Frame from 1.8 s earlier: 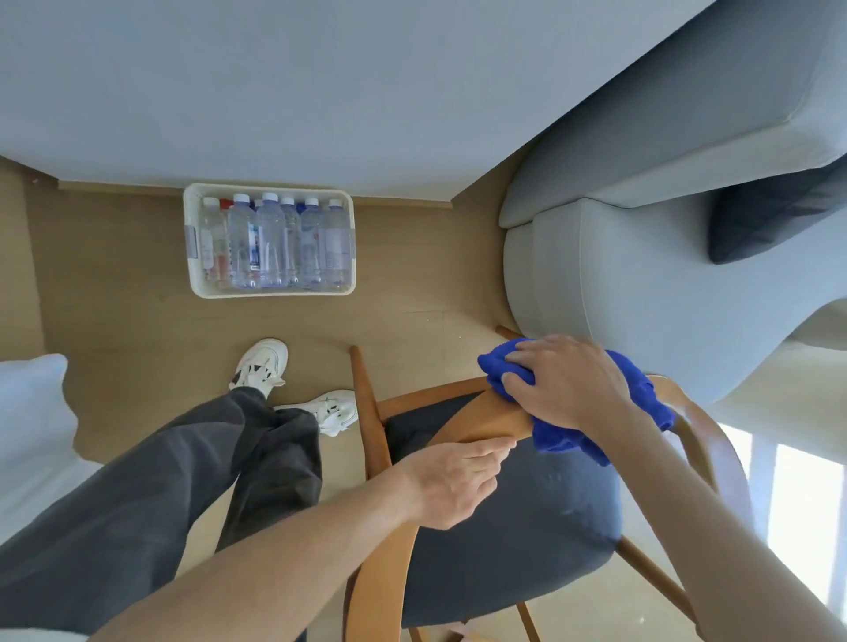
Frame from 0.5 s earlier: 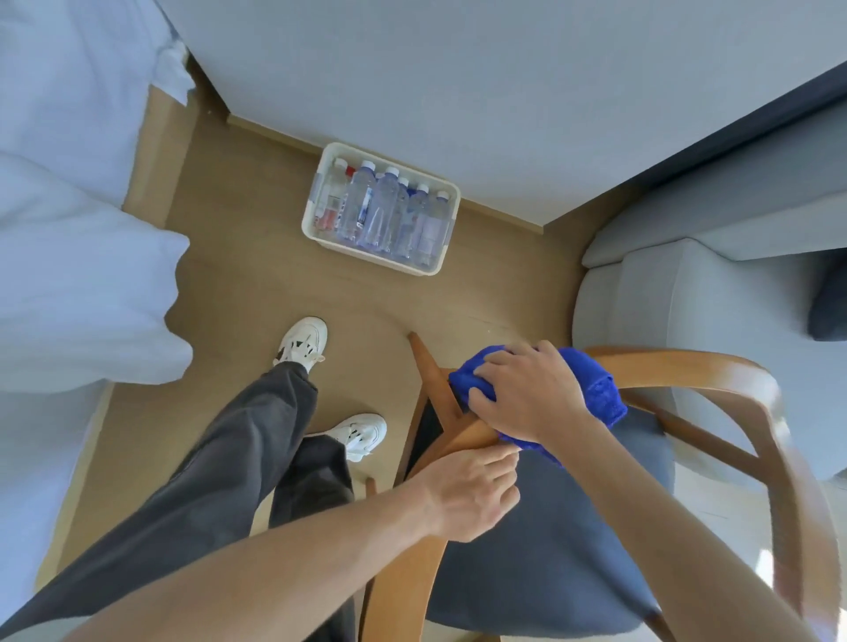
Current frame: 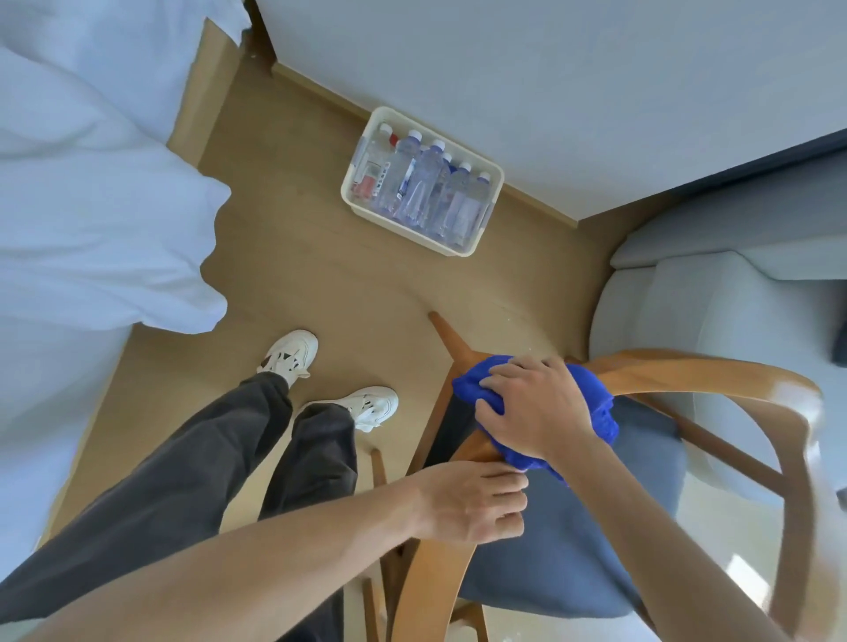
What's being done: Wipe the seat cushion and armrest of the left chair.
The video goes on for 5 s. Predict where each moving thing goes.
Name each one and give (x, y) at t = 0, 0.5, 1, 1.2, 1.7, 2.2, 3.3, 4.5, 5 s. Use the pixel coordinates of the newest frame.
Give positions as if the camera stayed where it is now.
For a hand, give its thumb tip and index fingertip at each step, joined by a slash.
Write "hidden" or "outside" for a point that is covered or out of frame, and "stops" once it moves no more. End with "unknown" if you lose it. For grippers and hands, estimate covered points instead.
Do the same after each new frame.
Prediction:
blue cleaning cloth: (540, 408) (538, 411) (489, 472) (471, 497) outside outside (559, 628) (612, 526) (654, 546)
left hand: (502, 496)/(502, 503) (534, 369)/(550, 371) (592, 403)/(595, 407) (583, 409)/(584, 411) (545, 457)/(548, 440) (519, 556)/(514, 512) (486, 565)/(479, 531) (508, 508)/(553, 467) (511, 506)/(560, 468)
right hand: (483, 391)/(489, 395) (509, 413)/(515, 381) (455, 468)/(484, 434) (437, 493)/(466, 457) outside (404, 626)/(454, 627) (573, 623)/(599, 625) (593, 517)/(630, 505) (651, 551)/(678, 534)

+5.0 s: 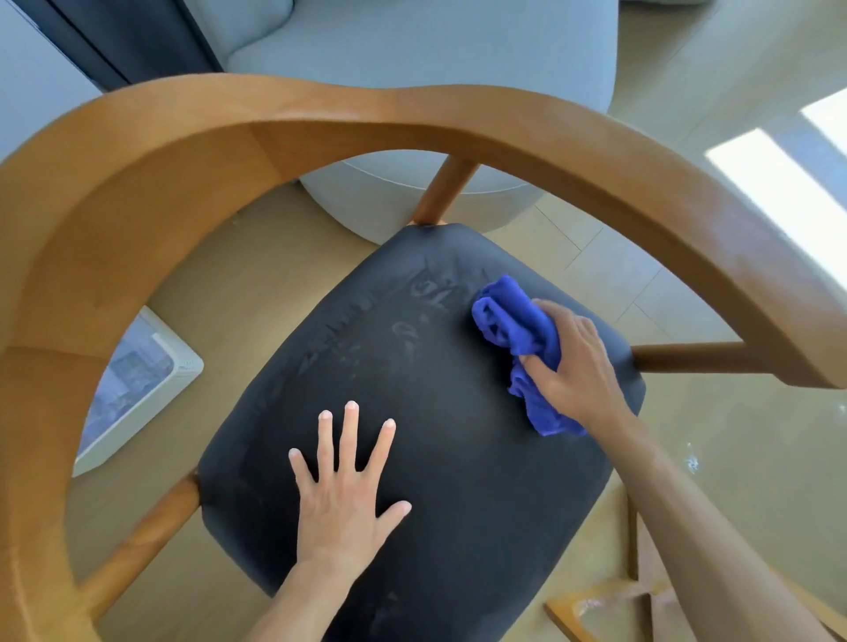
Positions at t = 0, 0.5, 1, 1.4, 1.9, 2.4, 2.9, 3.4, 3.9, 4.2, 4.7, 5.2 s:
blue cleaning cloth: (527, 347) (527, 335) (460, 450) (597, 344) (502, 465) (532, 369) (533, 293) (327, 376) (545, 280) (311, 339) (369, 286) (278, 442)
left hand: (403, 514)/(382, 423) (402, 517)/(382, 424) (403, 519)/(382, 426) (414, 482)/(378, 425) (399, 512)/(380, 425) (400, 509)/(379, 421) (404, 507)/(381, 421) (397, 519)/(371, 442) (403, 515)/(380, 429) (400, 528)/(376, 436) (396, 531)/(373, 441) (390, 608)/(388, 515)
right hand: (530, 356)/(525, 305) (497, 350)/(531, 299) (481, 472)/(450, 421) (615, 361)/(597, 316) (521, 497)/(504, 442) (546, 392)/(532, 341) (540, 300)/(554, 257) (350, 399)/(315, 359) (556, 287)/(564, 248) (327, 356)/(297, 324) (379, 312)/(362, 274) (304, 432)/(256, 431)

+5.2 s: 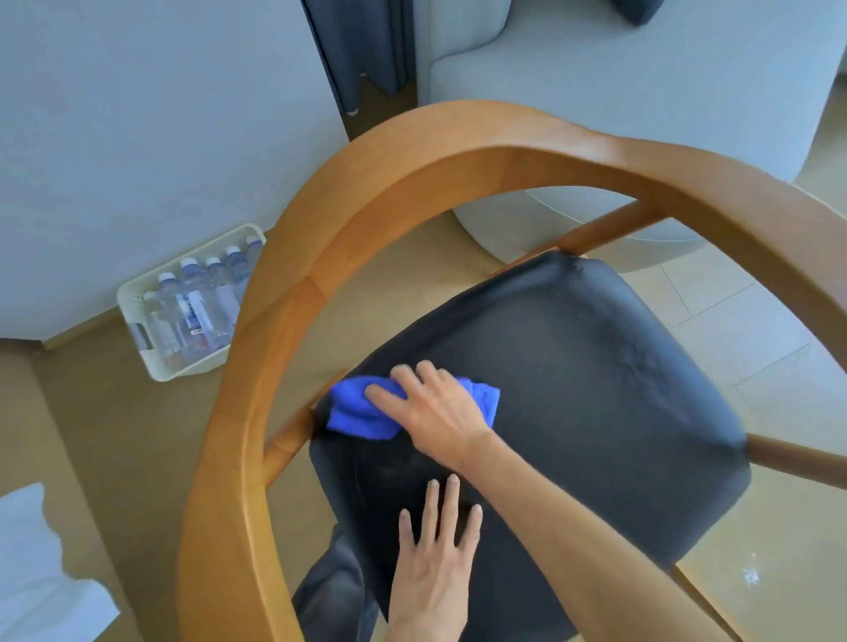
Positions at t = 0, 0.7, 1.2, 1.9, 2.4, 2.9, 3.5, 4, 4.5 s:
blue cleaning cloth: (400, 406) (440, 537) (372, 439) (477, 448) (476, 610) (413, 607) (635, 548) (509, 613) (672, 561)
left hand: (445, 586)/(463, 504) outside/(445, 620) (446, 597)/(407, 556) (399, 571)/(375, 540) (404, 474)/(413, 432) (397, 446)/(417, 432) (420, 472)/(416, 436) (467, 488)/(464, 437) (526, 495)/(518, 433)
right hand: (423, 405)/(384, 390) (467, 552)/(421, 531) (376, 453)/(338, 438) (499, 471)/(466, 439) (486, 614)/(443, 605) (415, 621)/(387, 610) (668, 568)/(625, 535) outside/(508, 609) (701, 593)/(694, 553)

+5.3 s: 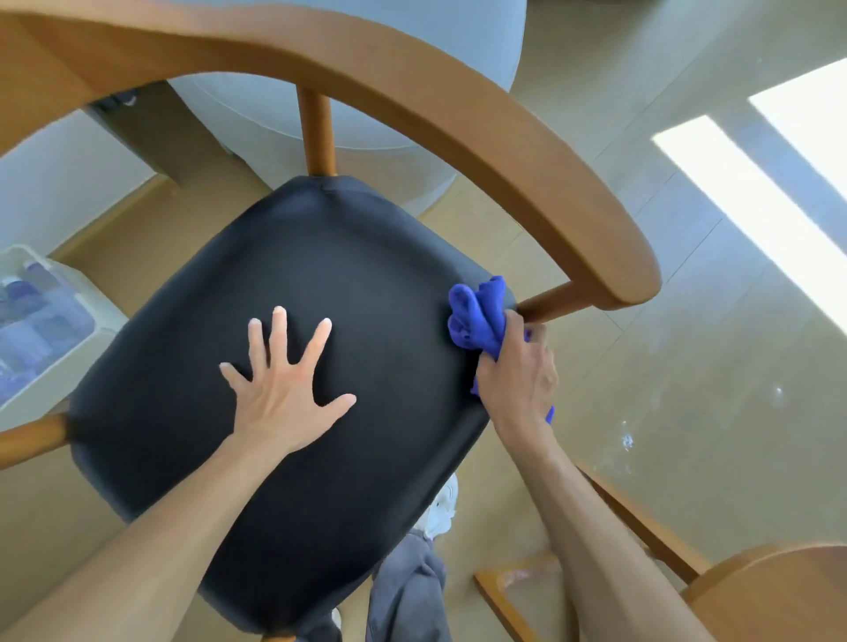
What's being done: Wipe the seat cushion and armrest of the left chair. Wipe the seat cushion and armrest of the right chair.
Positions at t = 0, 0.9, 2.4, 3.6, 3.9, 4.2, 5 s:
blue cleaning cloth: (492, 334) (419, 266) hidden hidden hidden hidden hidden
right hand: (498, 355)/(503, 319) (424, 299)/(419, 252) unknown

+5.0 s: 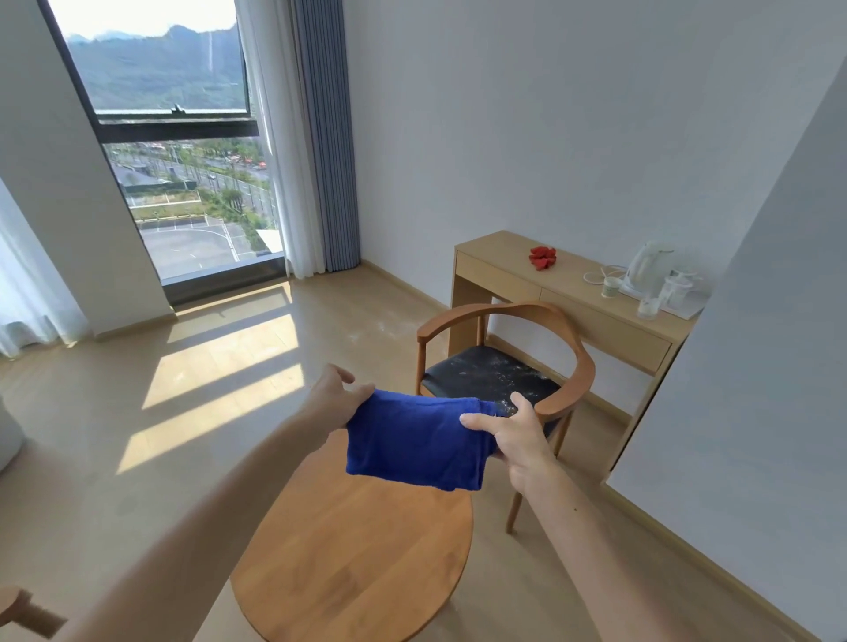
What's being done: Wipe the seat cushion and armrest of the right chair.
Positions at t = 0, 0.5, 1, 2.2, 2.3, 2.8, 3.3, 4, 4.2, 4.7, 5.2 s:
blue cleaning cloth: (418, 439) (440, 429) (507, 451) (561, 335) (557, 326) (538, 317) (501, 338) (458, 354) (458, 358) (484, 380) (504, 388)
left hand: (373, 381)/(353, 378) (397, 416)/(396, 401) (487, 404)/(491, 385) (551, 308)/(541, 300) (543, 297)/(528, 294) (504, 308)/(496, 311) (472, 361)/(458, 359) (451, 386)/(442, 380) stops
right hand: (459, 418)/(500, 390) (477, 432)/(486, 416) (523, 480)/(515, 432) (559, 324)/(557, 315) (555, 315)/(554, 307) (535, 313)/(531, 305) (502, 337)/(489, 330) (461, 364)/(447, 356) (457, 366)/(446, 360) (485, 388)/(474, 380) (496, 383)/(493, 385)

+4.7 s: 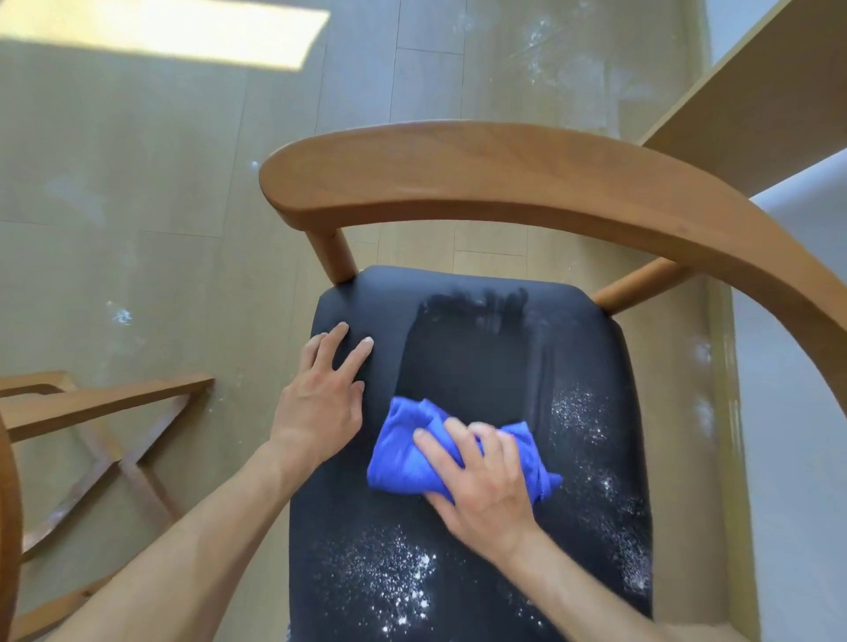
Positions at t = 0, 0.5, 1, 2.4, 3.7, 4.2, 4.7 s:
blue cleaning cloth: (450, 453) (468, 539) (557, 329) (619, 517) (443, 497) (424, 500) (386, 362)
left hand: (356, 382)/(364, 337) (357, 376)/(362, 332) (356, 379)/(363, 337) (412, 424)/(420, 369) (384, 428)/(401, 359) (323, 384)/(351, 336) (286, 332)/(315, 328)
right hand: (426, 476)/(425, 427) (473, 493)/(459, 486) (540, 344)/(549, 308) (593, 534)/(622, 502) (432, 526)/(432, 471) (422, 534)/(414, 479) (378, 396)/(374, 352)

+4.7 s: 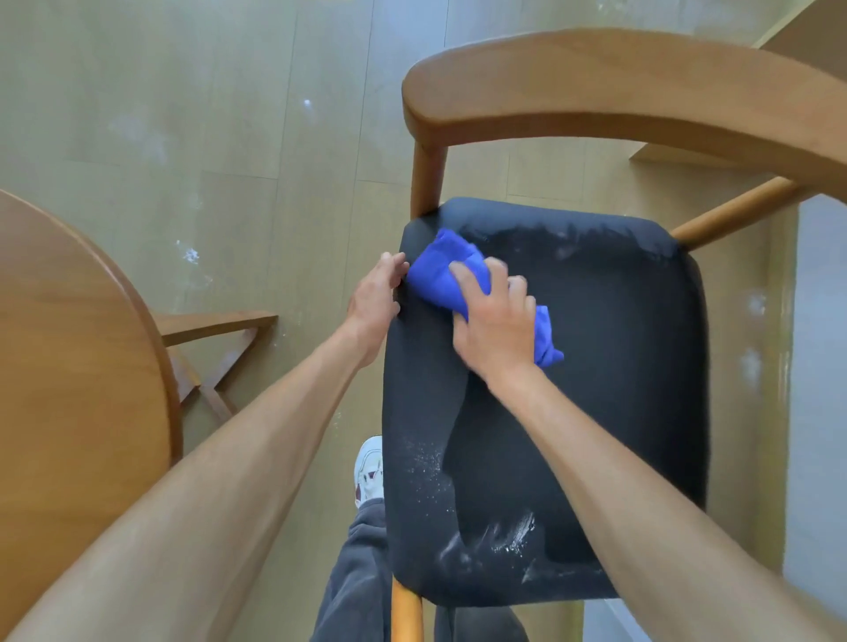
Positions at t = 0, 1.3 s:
blue cleaning cloth: (474, 289) (456, 386)
left hand: (388, 256)/(406, 255) (416, 266)/(424, 261)
right hand: (465, 321)/(462, 279) (452, 420)/(435, 374)

